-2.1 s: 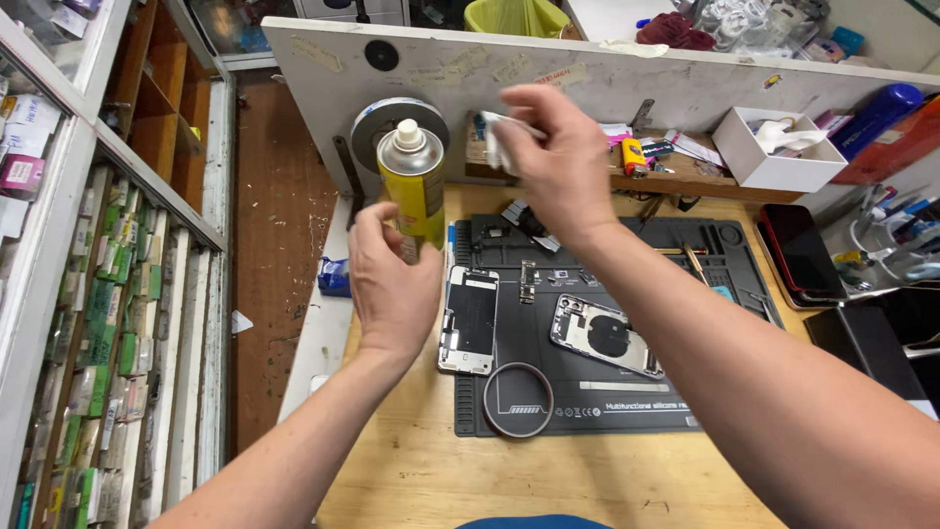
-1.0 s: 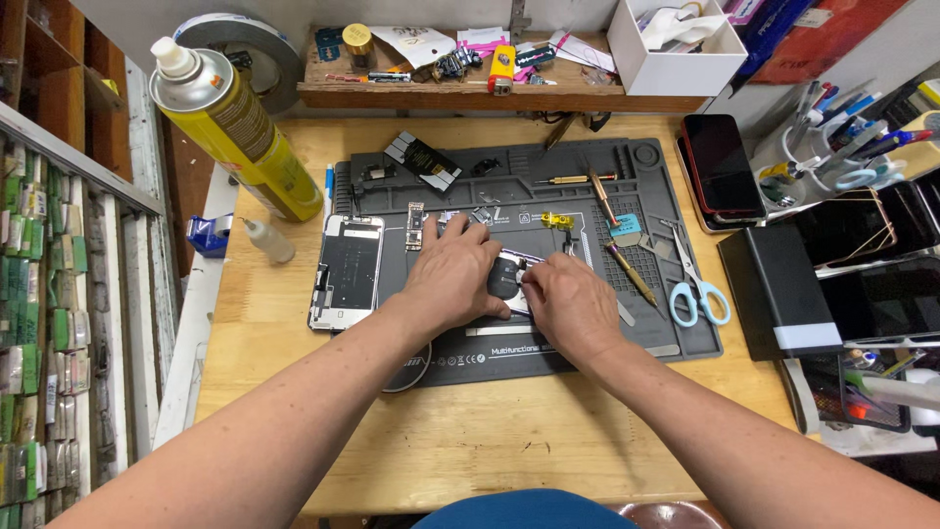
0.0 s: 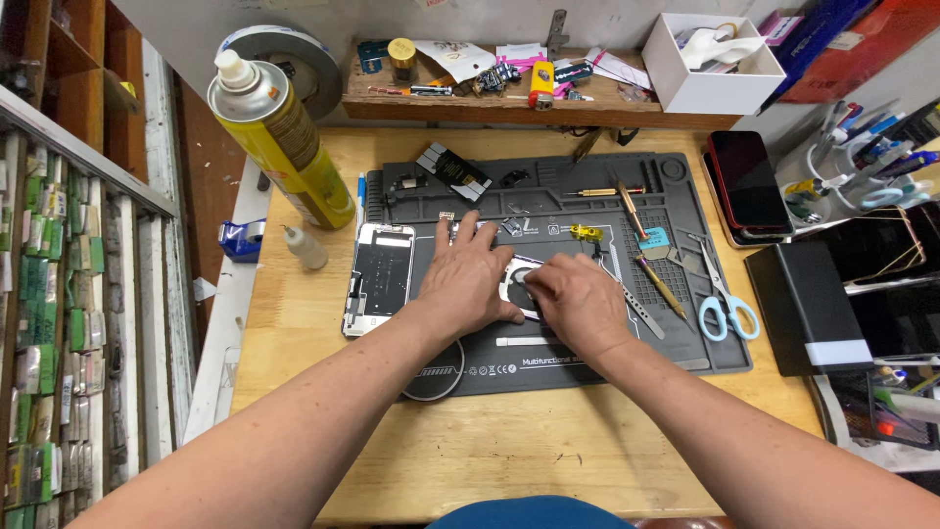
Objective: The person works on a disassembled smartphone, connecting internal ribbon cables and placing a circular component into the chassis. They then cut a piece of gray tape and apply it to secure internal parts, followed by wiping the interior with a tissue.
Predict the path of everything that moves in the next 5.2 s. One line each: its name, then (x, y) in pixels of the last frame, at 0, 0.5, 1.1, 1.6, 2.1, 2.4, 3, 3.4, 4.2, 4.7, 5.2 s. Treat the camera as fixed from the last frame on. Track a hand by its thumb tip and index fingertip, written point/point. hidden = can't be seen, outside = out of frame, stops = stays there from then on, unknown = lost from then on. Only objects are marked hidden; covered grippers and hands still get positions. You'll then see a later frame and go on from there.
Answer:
white tissue: hidden hidden hidden hidden hidden (594, 261) hidden hidden (606, 320) (615, 318) (623, 316)
open smartphone chassis: (520, 288) (520, 288) (520, 288) (520, 288) (520, 288) (520, 288) (520, 288) (520, 288) (533, 292) (526, 289) (512, 267)
slim brass-colored hand tool: (661, 287) (661, 287) (661, 287) (661, 287) (661, 287) (661, 287) (661, 287) (661, 287) (661, 287) (661, 287) (659, 264)
left hand: (515, 325)/(501, 264) (515, 323)/(504, 261) (516, 322)/(504, 259) (517, 324)/(507, 257) (515, 324)/(504, 259) (516, 326)/(503, 262) (516, 326)/(505, 261) (517, 325)/(503, 266) (528, 311)/(511, 253) (505, 297)/(511, 311) (525, 254)/(523, 258)
right hand: (523, 292)/(522, 288) (523, 288)/(521, 284) (527, 277)/(527, 273) (525, 282)/(525, 278) (522, 290)/(522, 288) (595, 273)/(601, 272) (533, 295)/(533, 287) (523, 300)/(524, 296) (596, 281)/(611, 285) (537, 260)/(540, 259) (573, 237)/(576, 242)

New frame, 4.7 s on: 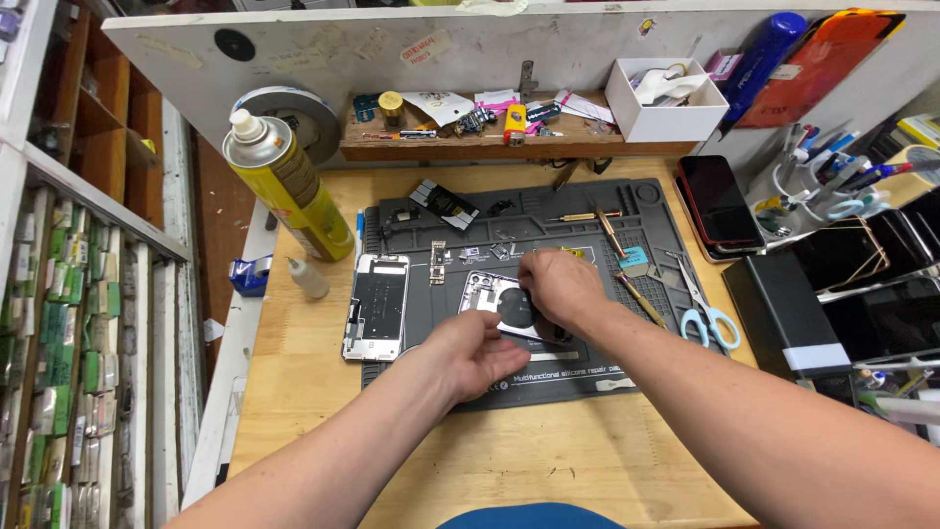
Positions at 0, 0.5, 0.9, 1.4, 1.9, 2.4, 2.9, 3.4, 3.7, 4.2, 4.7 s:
open smartphone chassis: (514, 309) (499, 287) (512, 298) (507, 296) stops
slim brass-colored hand tool: (642, 300) (634, 279) (628, 262) (534, 250) (526, 246) (525, 242) (524, 241) hidden hidden hidden (537, 247)
left hand: (496, 316)/(503, 331) (508, 274)/(508, 278) (503, 300)/(500, 297) (506, 295)/(495, 288) (508, 295)/(501, 290) (509, 295)/(501, 289) (509, 297)/(504, 292) (510, 297)/(503, 289) (508, 297)/(503, 289) (509, 297)/(501, 288) (502, 293)/(492, 286)
right hand: (523, 280)/(527, 280) (553, 257)/(558, 262) (620, 274)/(633, 267) (533, 247)/(532, 212) (526, 244)/(520, 210) (525, 245)/(517, 208) (526, 244)/(515, 206) (521, 247)/(508, 210) (517, 250)/(492, 211) (515, 248)/(495, 214) (539, 250)/(533, 208)

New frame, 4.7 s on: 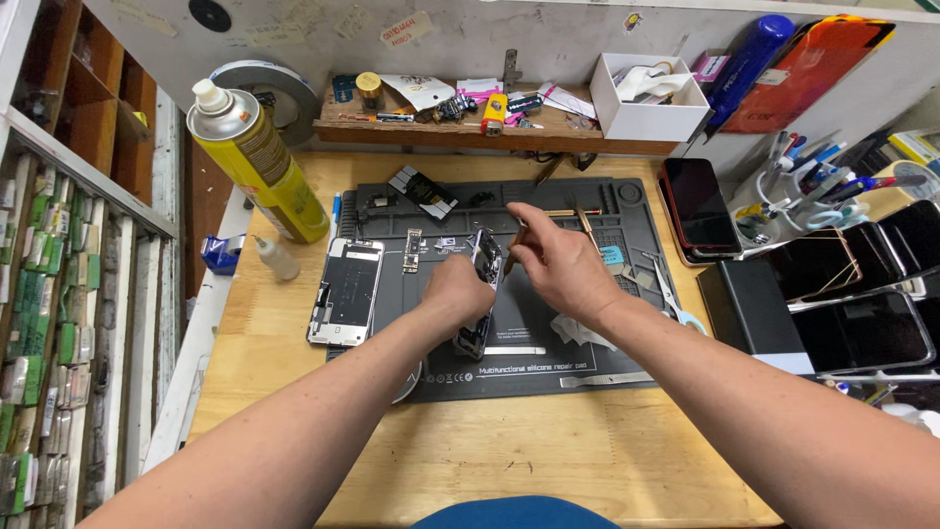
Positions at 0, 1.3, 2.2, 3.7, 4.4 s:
right hand: (517, 250)/(513, 207) (485, 266)/(461, 231) (493, 256)/(476, 220) stops

